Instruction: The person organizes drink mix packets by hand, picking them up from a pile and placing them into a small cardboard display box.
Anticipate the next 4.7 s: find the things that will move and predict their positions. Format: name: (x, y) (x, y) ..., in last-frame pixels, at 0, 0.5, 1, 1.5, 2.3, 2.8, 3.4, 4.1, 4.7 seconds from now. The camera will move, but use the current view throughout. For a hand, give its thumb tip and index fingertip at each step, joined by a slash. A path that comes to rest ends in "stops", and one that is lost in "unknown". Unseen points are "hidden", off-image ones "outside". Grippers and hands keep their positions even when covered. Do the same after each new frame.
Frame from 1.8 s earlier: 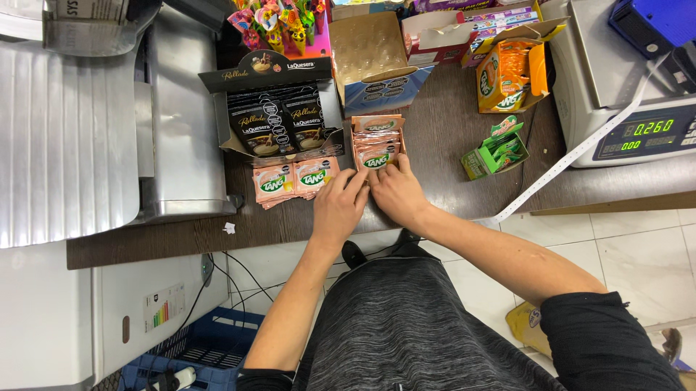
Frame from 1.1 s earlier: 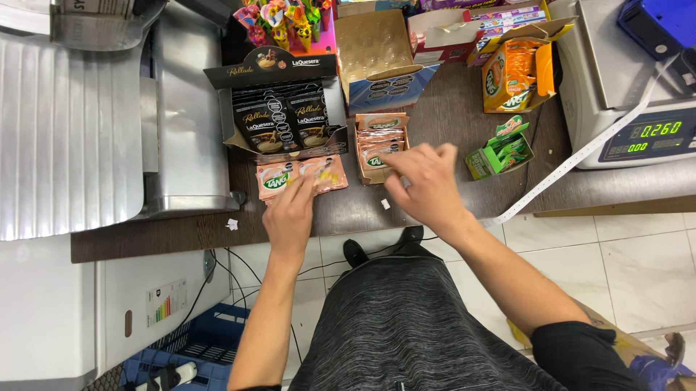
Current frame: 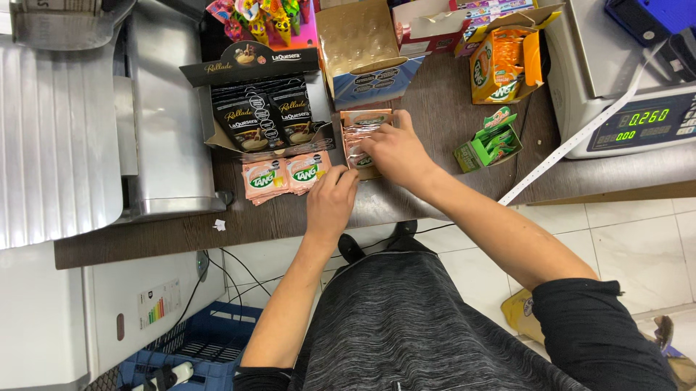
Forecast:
peach Tang drink mix packet: (308, 171) (308, 171) (308, 171) (308, 171) (310, 171) (360, 168) (360, 146) (370, 156) (369, 149)
left hand: (356, 178)/(356, 174) (359, 177)/(359, 173) (358, 176)/(356, 175) (358, 174)/(356, 174) (313, 189)/(313, 180) (356, 192)/(360, 187) (359, 178)/(356, 167) stops
right hand: (373, 147)/(369, 150) (369, 180)/(370, 180) (367, 192)/(367, 172) (369, 192)/(364, 163) (374, 189)/(367, 166) (362, 170)/(355, 147) (364, 132)/(365, 132) (368, 192)/(369, 180) (366, 188)/(365, 164)

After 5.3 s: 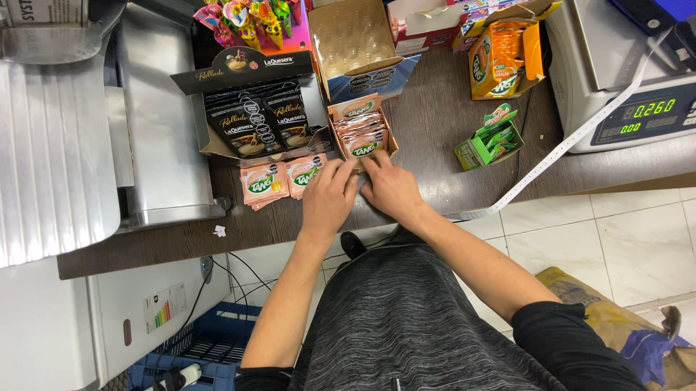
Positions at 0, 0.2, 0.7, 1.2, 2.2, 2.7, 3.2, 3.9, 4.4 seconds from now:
peach Tang drink mix packet: (307, 174) (307, 174) (308, 170) (360, 142) (364, 152) (365, 148) (364, 145) (365, 145) hidden
peach Tang drink mix packet: hidden hidden hidden (307, 174) (307, 174) (307, 174) (307, 174) (310, 174) (352, 183)
left hand: (355, 176)/(355, 164) (329, 180)/(325, 170) (315, 188)/(309, 179) (363, 183)/(358, 170) (356, 172)/(354, 169) (358, 173)/(356, 169) (356, 173)/(355, 168) (319, 201)/(311, 180) (345, 199)/(351, 192)
right hand: (370, 187)/(363, 160) (368, 188)/(363, 164) (375, 185)/(373, 170) (376, 142)/(376, 136) (378, 189)/(373, 177) (369, 195)/(364, 165) (369, 192)/(363, 160) (371, 192)/(361, 167) (362, 176)/(359, 148)

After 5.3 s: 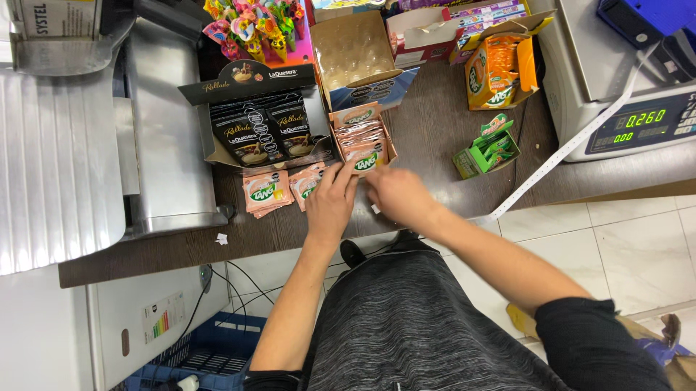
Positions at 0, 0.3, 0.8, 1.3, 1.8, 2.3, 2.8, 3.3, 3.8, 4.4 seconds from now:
peach Tang drink mix packet: (265, 190) (265, 190) (265, 190) (265, 190) (270, 192) (359, 165) (362, 149) (362, 161) stops
left hand: (356, 177)/(353, 163) (356, 177)/(354, 171) (356, 178)/(356, 174) (331, 185)/(329, 170) (279, 209)/(277, 202) (355, 188)/(359, 181) (356, 180)/(354, 170) stops
right hand: (373, 191)/(372, 184) (367, 199)/(366, 178) (365, 195)/(362, 170) (371, 194)/(365, 171) (372, 198)/(364, 181) (373, 168)/(368, 153) (384, 148)/(379, 135) (374, 162)/(369, 153) (363, 198)/(364, 177) (367, 199)/(358, 174)

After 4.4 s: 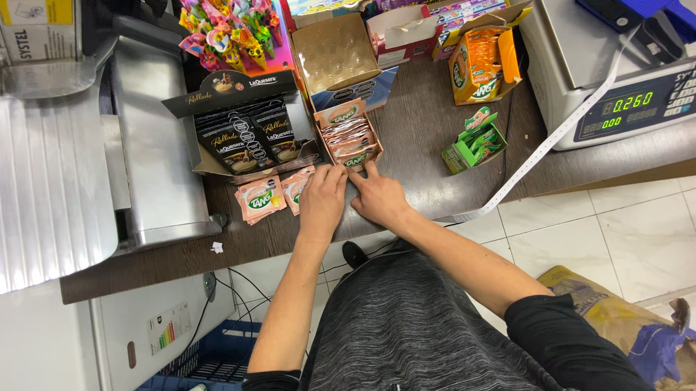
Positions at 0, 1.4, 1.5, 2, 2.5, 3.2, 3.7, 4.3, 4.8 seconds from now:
small peach Tang cardboard display box: (348, 135) (345, 137) (345, 137) (345, 137) (345, 137) (346, 136) (349, 138) (362, 147) (370, 146)
peach Tang drink mix packet: (261, 198) (274, 201) (308, 199) (350, 154) (351, 160) (354, 160) (357, 159) (372, 168) (379, 167)
left hand: (345, 176)/(344, 172) (267, 219)/(273, 212) (299, 217)/(305, 211) (348, 184)/(342, 170) (343, 176)/(341, 173) (347, 178)/(343, 173) (349, 180)/(344, 175) (375, 189)/(326, 141) (377, 193)/(337, 146)
right hand: (359, 199)/(349, 174) (339, 207)/(335, 188) (336, 199)/(329, 187) (364, 148)/(364, 142) (366, 159)/(359, 150) (361, 197)/(357, 177) (357, 197)/(354, 178) (373, 206)/(375, 187) (377, 204)/(380, 188)

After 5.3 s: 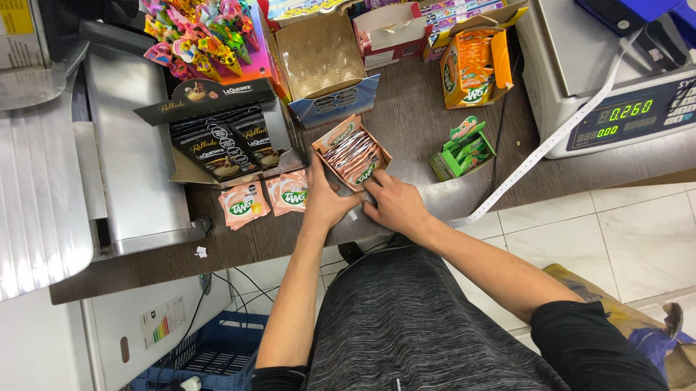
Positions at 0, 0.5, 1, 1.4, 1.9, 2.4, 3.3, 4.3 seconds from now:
peach Tang drink mix packet: (289, 193) (295, 193) (311, 216) (354, 189) (358, 181) (358, 181) (362, 172) hidden
peach Tang drink mix packet: hidden hidden (284, 195) (284, 195) (284, 195) (284, 195) (284, 195) (340, 197)
left hand: (365, 195)/(310, 142) (312, 204)/(287, 188) (315, 220)/(310, 208) (352, 197)/(337, 173) (358, 196)/(348, 183) (358, 195)/(348, 182) (320, 186)/(312, 170) (352, 197)/(348, 192)
right hand: (366, 205)/(369, 189) (368, 203)/(370, 201) (334, 222)/(327, 207) (377, 175)/(364, 181) (375, 170)/(367, 170) (373, 173)/(369, 176) (379, 200)/(363, 185) (351, 194)/(343, 184)

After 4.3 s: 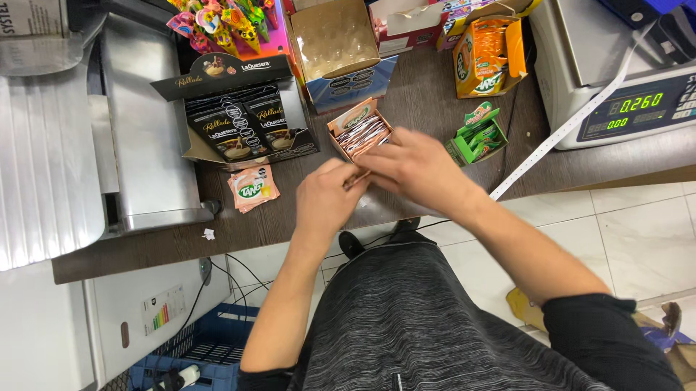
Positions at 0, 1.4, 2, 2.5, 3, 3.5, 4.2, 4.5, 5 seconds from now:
peach Tang drink mix packet: (358, 177) (373, 161) (376, 158) (377, 155) (377, 155) hidden hidden hidden hidden
peach Tang drink mix packet: (252, 187) (252, 187) (252, 187) (253, 186) (257, 192) (368, 156) (371, 160) (374, 160) (380, 155)
left hand: (367, 180)/(363, 175) (362, 176)/(355, 163) (365, 182)/(363, 172) (272, 194)/(233, 192) (260, 197)/(249, 200) (368, 164)/(353, 172) (359, 164)/(354, 164) (362, 164)/(352, 158) (272, 193)/(245, 199)
right hand: (367, 175)/(361, 165) (385, 174)/(382, 172) (391, 181)/(376, 166) (395, 182)/(385, 169) (385, 188)/(377, 173) (379, 146)/(376, 134) (386, 151)/(383, 145) (370, 153)/(373, 146) (374, 142)/(366, 130)

